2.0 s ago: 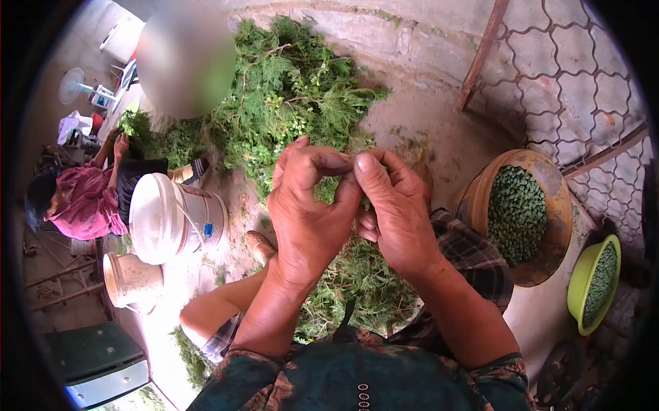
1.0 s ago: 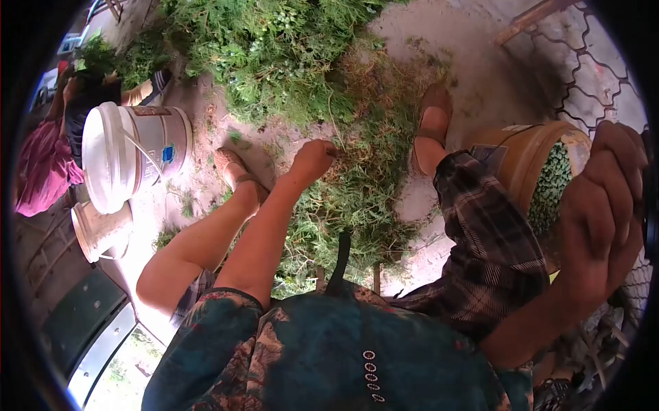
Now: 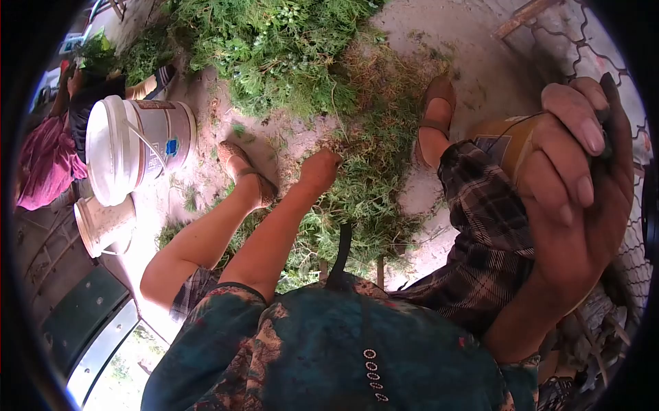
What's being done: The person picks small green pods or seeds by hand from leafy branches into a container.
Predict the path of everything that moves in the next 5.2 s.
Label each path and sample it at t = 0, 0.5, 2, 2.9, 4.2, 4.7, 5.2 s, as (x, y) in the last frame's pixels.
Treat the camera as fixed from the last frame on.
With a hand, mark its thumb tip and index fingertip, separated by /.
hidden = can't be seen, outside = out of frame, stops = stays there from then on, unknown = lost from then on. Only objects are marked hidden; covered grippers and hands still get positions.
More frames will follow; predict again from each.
handful of green pods: (601, 142) hidden (590, 115) hidden (579, 123) (482, 127) (608, 169)
left hand: (335, 168)/(337, 163) (328, 163)/(331, 158) (329, 134)/(329, 135) (348, 58)/(350, 56) (320, 37)/(330, 31) outside (109, 122)/(130, 114)
right hand: (609, 106)/(603, 120) (606, 103)/(600, 118) (599, 74)/(594, 78) (616, 85)/(603, 82) (582, 63)/(571, 82) (496, 77)/(477, 84) (627, 116)/(619, 141)

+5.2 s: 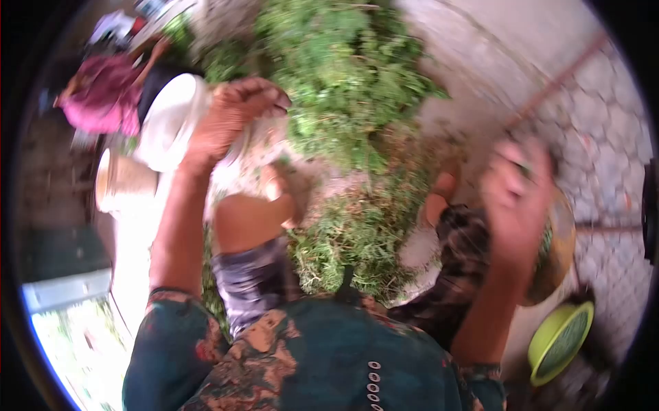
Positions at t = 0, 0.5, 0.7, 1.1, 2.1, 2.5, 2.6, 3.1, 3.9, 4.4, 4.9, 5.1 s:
leafy cypress branch: (375, 68) (375, 68) (375, 68) (375, 68) (375, 68) (375, 68) (375, 68) (372, 57) (367, 92) (359, 68) (347, 98) (331, 89)
left hand: (276, 92)/(286, 97) (274, 218)/(269, 201) (277, 210)/(278, 186) (276, 203)/(276, 179) (265, 187)/(267, 184) (263, 187)/(267, 185) (263, 187)/(266, 185) (263, 189)/(267, 187) (259, 173)/(262, 168) (249, 28)/(278, 39) (288, 25)/(290, 40) (292, 26)/(287, 50)
right hand: (534, 144)/(526, 155) (532, 220)/(536, 217) (527, 182)/(531, 178) (456, 168)/(459, 151) (352, 100)/(358, 98) (344, 141)/(350, 138) (344, 141)/(350, 140) (355, 62)/(355, 51) (351, 66)/(355, 74) (324, 69)/(325, 48) (339, 163)/(324, 143) (374, 129)/(374, 120)

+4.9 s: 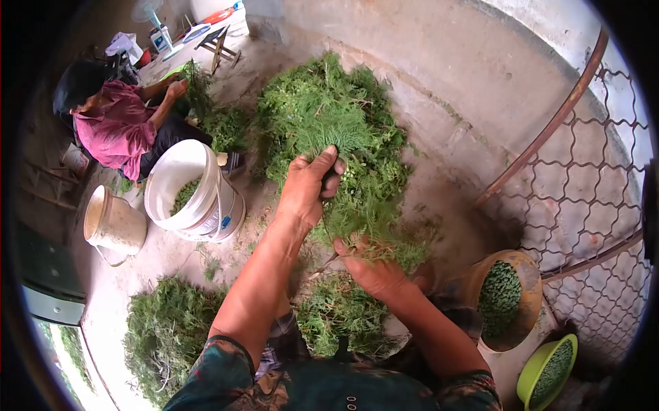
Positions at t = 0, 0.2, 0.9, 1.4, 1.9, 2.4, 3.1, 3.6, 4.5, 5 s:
leafy cypress branch: (355, 200) (349, 194) (342, 190) (384, 177) (365, 168) (351, 151) (384, 173) (383, 185) (369, 188) (381, 190)
left hand: (332, 146)/(333, 160) (340, 152)/(334, 173) (316, 139)/(320, 157) (326, 158)/(315, 162) (353, 169)/(356, 168) (365, 173)/(338, 167) (381, 221)/(378, 202) (372, 227)/(367, 208) (364, 229)/(350, 210) (375, 233)/(376, 214)
right hand: (353, 256)/(343, 240) (384, 233)/(382, 225) (347, 249)/(345, 220) (379, 224)/(372, 207) (354, 245)/(350, 231) (391, 233)/(399, 209) (439, 189)/(430, 189) (421, 221)/(414, 216) (483, 198)/(479, 194) (420, 201)/(412, 213)

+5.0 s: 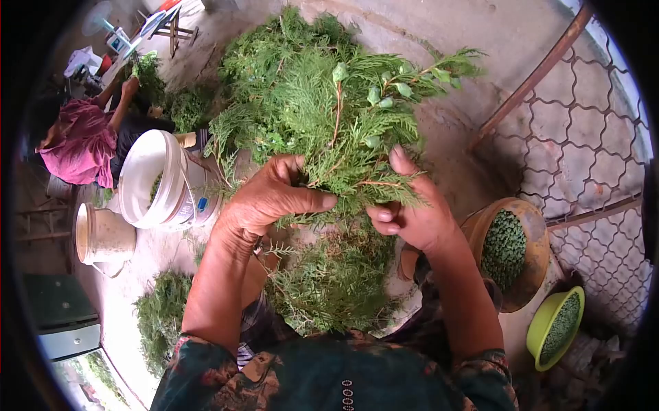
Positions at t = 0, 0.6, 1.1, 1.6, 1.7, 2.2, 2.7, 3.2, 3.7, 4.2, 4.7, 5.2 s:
leafy cypress branch: (340, 144) (331, 133) (348, 140) (351, 149) (352, 146) (355, 144) (351, 141) (347, 141) (342, 137) (336, 138) (341, 135) (358, 138)
handful of green pods: (467, 152) (457, 149) (405, 162) (406, 165) (407, 165) (403, 169) (413, 169) (424, 170) (408, 173) (372, 198) (398, 179) (422, 161)
left hand: (335, 203)/(335, 176) (326, 192)/(315, 173) (347, 178)/(338, 171) (350, 185)/(345, 178) (351, 186)/(345, 177) (352, 188)/(345, 176) (349, 182)/(342, 173) (345, 184)/(339, 175) (346, 164)/(338, 154) (364, 176)/(348, 156) (355, 178)/(351, 155) (359, 185)/(355, 163)
right hand: (391, 152)/(384, 168) (469, 128)/(452, 134) (379, 161)/(380, 154) (382, 163)/(386, 141) (383, 161)/(389, 141) (389, 169)/(392, 144) (399, 162)/(405, 155) (428, 135)/(413, 151) (412, 151)/(385, 159) (369, 173)/(363, 191) (403, 151)/(403, 157) (403, 162)/(404, 161)

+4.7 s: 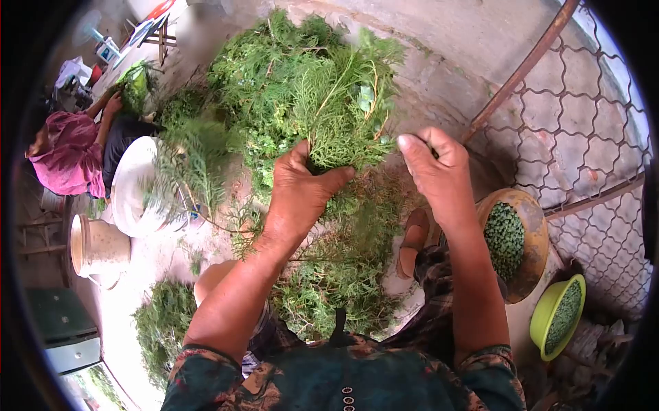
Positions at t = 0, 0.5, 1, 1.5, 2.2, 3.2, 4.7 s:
leafy cypress branch: (335, 128) (353, 130) (351, 130) (373, 146) (361, 151) (370, 146) (354, 150)
handful of green pods: (396, 170) (419, 152) (453, 169) hidden hidden hidden hidden
left hand: (351, 171)/(345, 148) (355, 178)/(351, 156) (338, 177)/(329, 150) (348, 198)/(338, 161) (355, 202)/(349, 166) (365, 194)/(358, 169) (350, 174)/(345, 177)
right hand: (399, 141)/(399, 148) (400, 153)/(401, 153) (458, 144)/(449, 140) (427, 151)/(411, 159) (396, 173)/(395, 158) (544, 188)/(539, 183) (418, 150)/(416, 140)

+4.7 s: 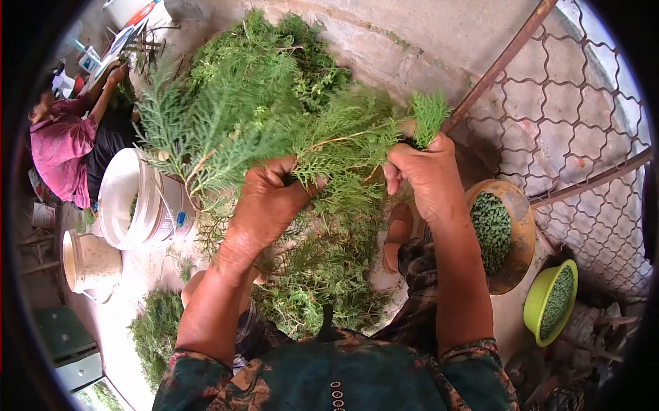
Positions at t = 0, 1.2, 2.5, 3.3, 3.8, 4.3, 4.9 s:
leafy cypress branch: (324, 154) (311, 135) (324, 151) (313, 150) (319, 162) (314, 167) (320, 167)
left hand: (322, 178)/(316, 182) (299, 146)/(295, 154) (320, 162)/(313, 156) (298, 173)/(296, 160) (302, 171)/(295, 152) (263, 175)/(274, 161) (294, 165)/(293, 150)
right hand: (390, 150)/(388, 139) (337, 169)/(345, 155) (331, 182)/(338, 186) (386, 145)/(380, 149) (474, 128)/(466, 137) (346, 180)/(345, 177) (342, 193)/(332, 156)

